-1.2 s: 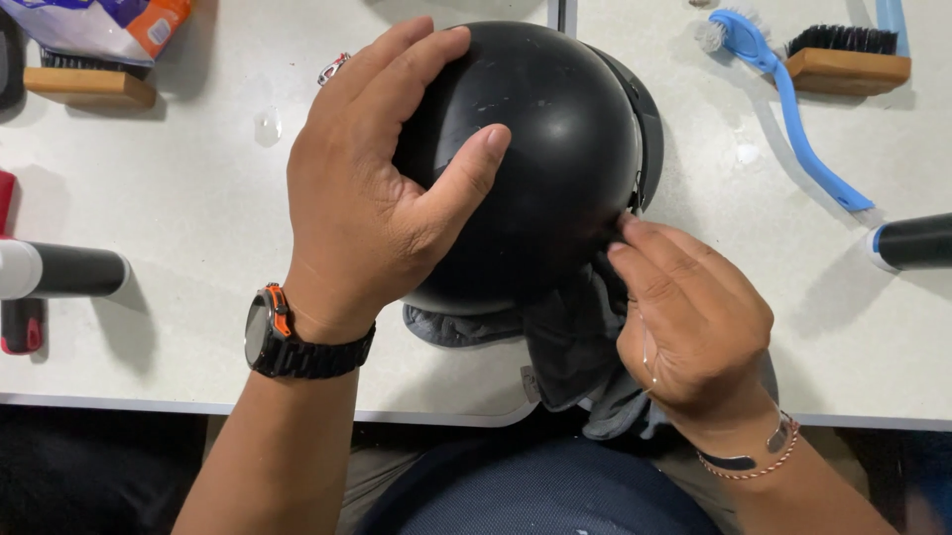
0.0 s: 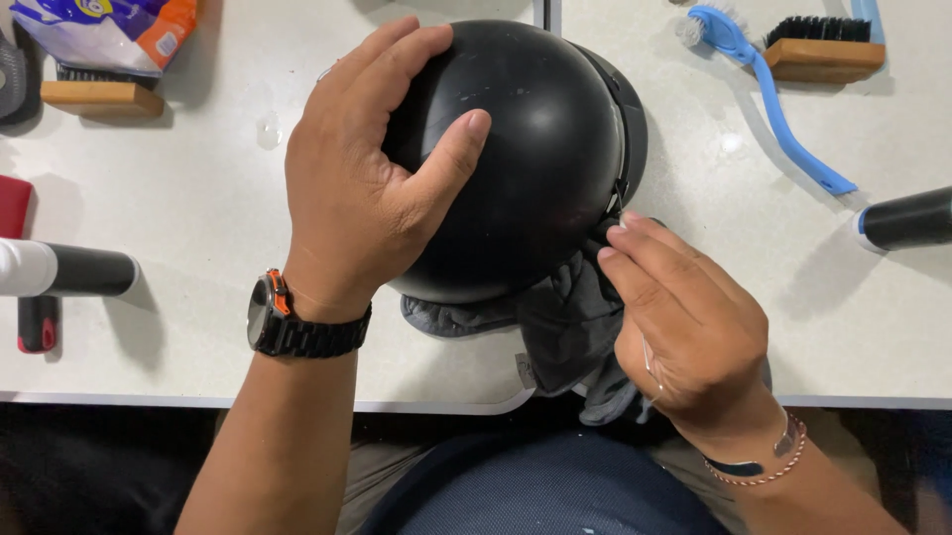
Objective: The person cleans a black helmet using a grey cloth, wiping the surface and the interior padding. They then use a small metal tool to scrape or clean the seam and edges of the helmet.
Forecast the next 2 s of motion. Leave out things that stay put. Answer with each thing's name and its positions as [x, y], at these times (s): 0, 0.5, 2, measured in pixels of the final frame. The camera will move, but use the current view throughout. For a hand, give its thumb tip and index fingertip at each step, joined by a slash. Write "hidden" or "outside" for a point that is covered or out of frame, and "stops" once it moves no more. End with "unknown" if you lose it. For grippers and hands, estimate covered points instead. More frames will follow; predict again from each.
small thin metal tool: [643, 330] [659, 338] [617, 313]
right hand: [632, 253]/[605, 253] [640, 273]/[615, 280] [643, 269]/[596, 257]

